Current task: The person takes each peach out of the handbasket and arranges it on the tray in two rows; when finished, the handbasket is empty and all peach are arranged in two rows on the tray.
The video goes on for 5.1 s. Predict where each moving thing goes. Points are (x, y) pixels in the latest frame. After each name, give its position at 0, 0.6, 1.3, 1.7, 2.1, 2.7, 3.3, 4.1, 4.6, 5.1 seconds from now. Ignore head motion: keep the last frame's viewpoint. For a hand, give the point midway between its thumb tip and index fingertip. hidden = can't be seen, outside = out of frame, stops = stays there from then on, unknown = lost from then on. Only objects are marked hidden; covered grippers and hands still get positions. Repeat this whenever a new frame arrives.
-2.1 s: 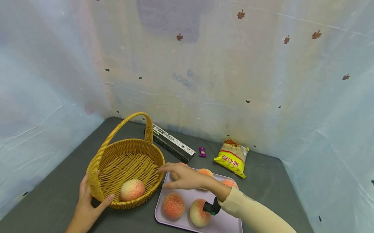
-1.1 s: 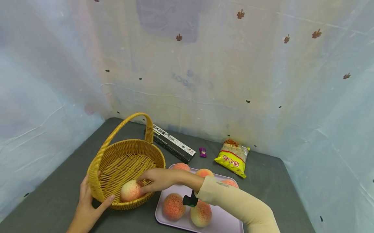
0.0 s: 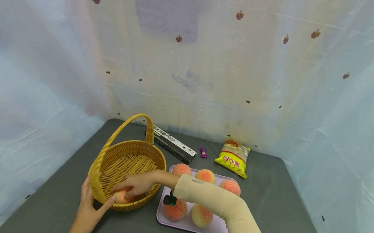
pink and cream speckled peach: (123, 196) (127, 195) (136, 192) (135, 192) (138, 190) (141, 189) (140, 183) (154, 171) (174, 172) (200, 175)
right hand: (114, 196) (114, 195) (122, 191) (126, 195) (128, 197) (134, 195) (130, 188) (145, 173) (166, 174) (192, 176)

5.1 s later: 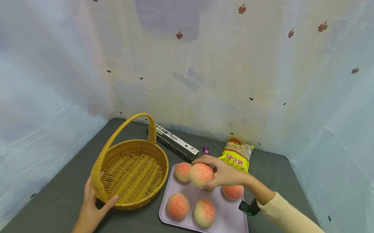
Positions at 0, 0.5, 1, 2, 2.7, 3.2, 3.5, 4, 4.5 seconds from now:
pink and cream speckled peach: (202, 175) (216, 182) (226, 187) (235, 200) (236, 213) (232, 218) stops
right hand: (194, 176) (212, 180) (222, 185) (232, 196) (231, 210) (228, 215) (227, 216) (226, 216) (227, 211)

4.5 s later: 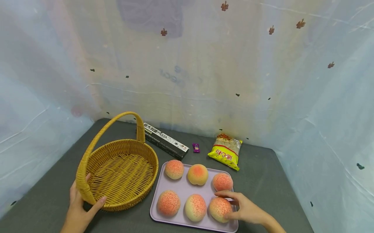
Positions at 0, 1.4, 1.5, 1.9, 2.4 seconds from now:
right hand: (217, 205) (215, 175) (213, 175) (208, 175) (201, 177)

